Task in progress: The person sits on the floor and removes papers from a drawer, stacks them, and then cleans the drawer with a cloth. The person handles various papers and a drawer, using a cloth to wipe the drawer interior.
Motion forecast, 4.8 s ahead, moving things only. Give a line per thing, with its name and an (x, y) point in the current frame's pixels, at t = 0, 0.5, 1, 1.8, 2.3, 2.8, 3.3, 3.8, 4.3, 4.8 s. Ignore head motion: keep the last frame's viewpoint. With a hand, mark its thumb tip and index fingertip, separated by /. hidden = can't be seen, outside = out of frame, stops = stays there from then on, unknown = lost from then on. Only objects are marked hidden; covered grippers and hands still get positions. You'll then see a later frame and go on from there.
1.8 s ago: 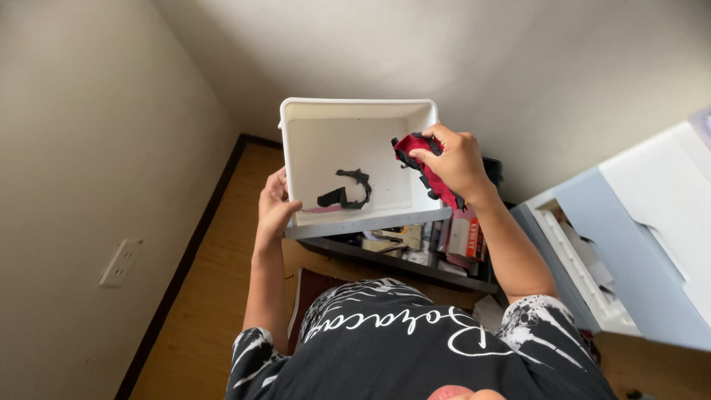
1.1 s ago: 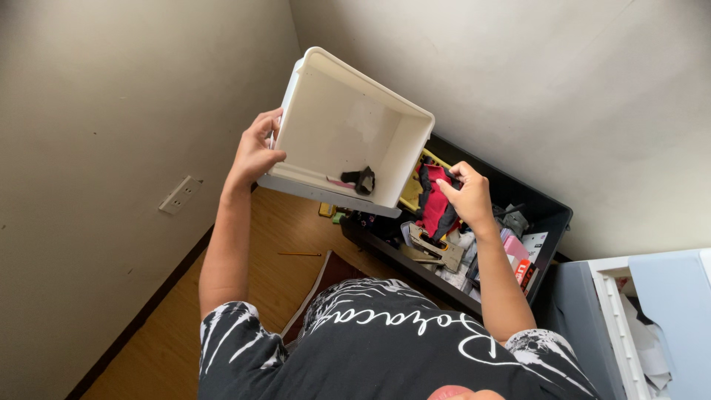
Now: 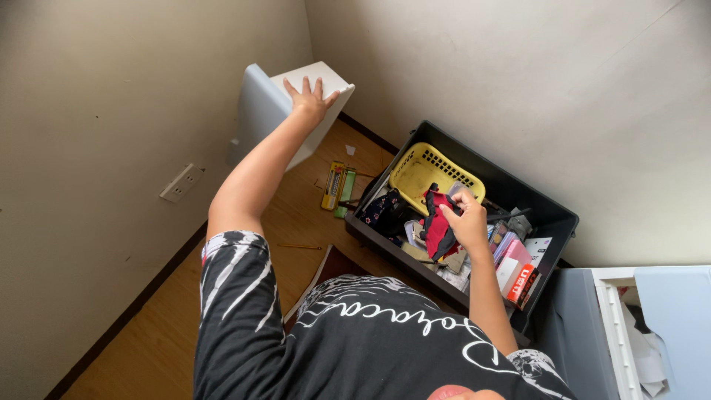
white plastic drawer with blue front: (291, 113) (287, 98) (309, 109) (342, 137) (362, 130) (349, 135) (350, 141) (370, 145) (379, 143) (369, 136)
red and black cloth: (439, 224) (442, 221) (427, 193) hidden hidden (431, 112) (385, 93) (359, 97) (349, 88) (344, 144)
left hand: (308, 119)/(338, 90) (316, 120)/(347, 78) (321, 106)/(353, 75) (331, 113)/(377, 97) (323, 157)/(267, 116) (299, 177)/(279, 136) (311, 180)/(288, 141) (317, 188)/(298, 142) (319, 187)/(302, 141) (311, 179)/(294, 133)
right hand: (442, 206)/(451, 205) (446, 203)/(453, 201) (439, 183)/(438, 175) (397, 121)/(402, 123) (415, 122)/(421, 136) (424, 113)/(432, 107) (362, 116)/(356, 105) (328, 123)/(336, 92) (329, 100)/(318, 78) (332, 167)/(319, 162)

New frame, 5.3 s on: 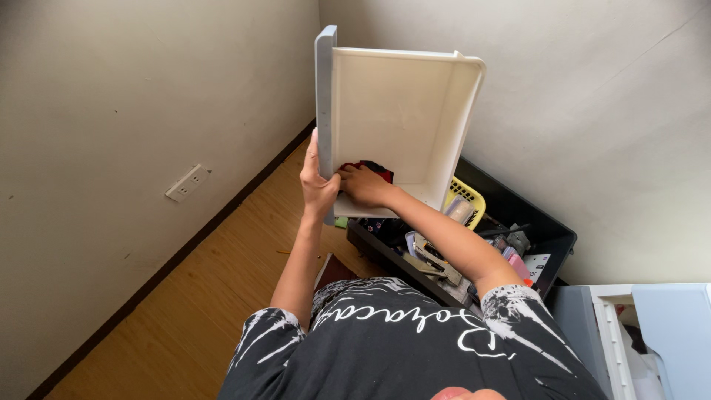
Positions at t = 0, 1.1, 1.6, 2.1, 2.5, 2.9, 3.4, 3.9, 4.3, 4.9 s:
white plastic drawer with blue front: (394, 128) (367, 104) (370, 112) (359, 100) (351, 102) (341, 96) (329, 82) (317, 83) (336, 95) (336, 89)
red and black cloth: (367, 173) (349, 171) (373, 175) (342, 168) (351, 170) (362, 170) (339, 160) (319, 161) (351, 67) (370, 37)
left hand: (329, 173)/(314, 130) (313, 159)/(289, 129) (308, 161)/(291, 128) (303, 154)/(281, 122) (297, 156)/(275, 123) (314, 156)/(271, 132) (295, 175)/(284, 165) (291, 168)/(288, 156) (304, 176)/(301, 169) (304, 177)/(299, 164)
right hand: (345, 190)/(337, 190) (325, 189)/(322, 177) (355, 184)/(351, 174) (322, 184)/(315, 176) (347, 198)/(324, 173) (359, 180)/(338, 165) (332, 174)/(315, 155) (323, 180)/(312, 145) (320, 93)/(336, 36) (358, 52)/(382, 19)

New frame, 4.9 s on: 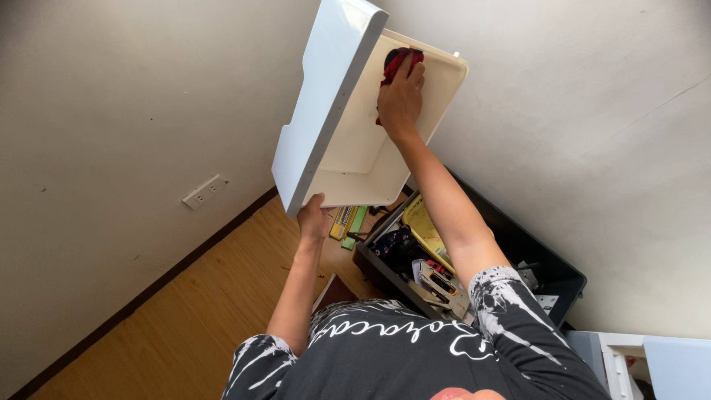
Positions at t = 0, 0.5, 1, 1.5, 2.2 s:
red and black cloth: (400, 69) (398, 93) (371, 141) (389, 76) (357, 151)
left hand: (321, 195)/(317, 181) (317, 193)/(312, 181) (316, 190)/(309, 176) (313, 189)/(309, 179) (316, 185)/(308, 171)
right hand: (387, 82)/(413, 53) (393, 101)/(417, 73) (368, 151)/(381, 129) (400, 96)/(395, 74) (364, 165)/(358, 160)

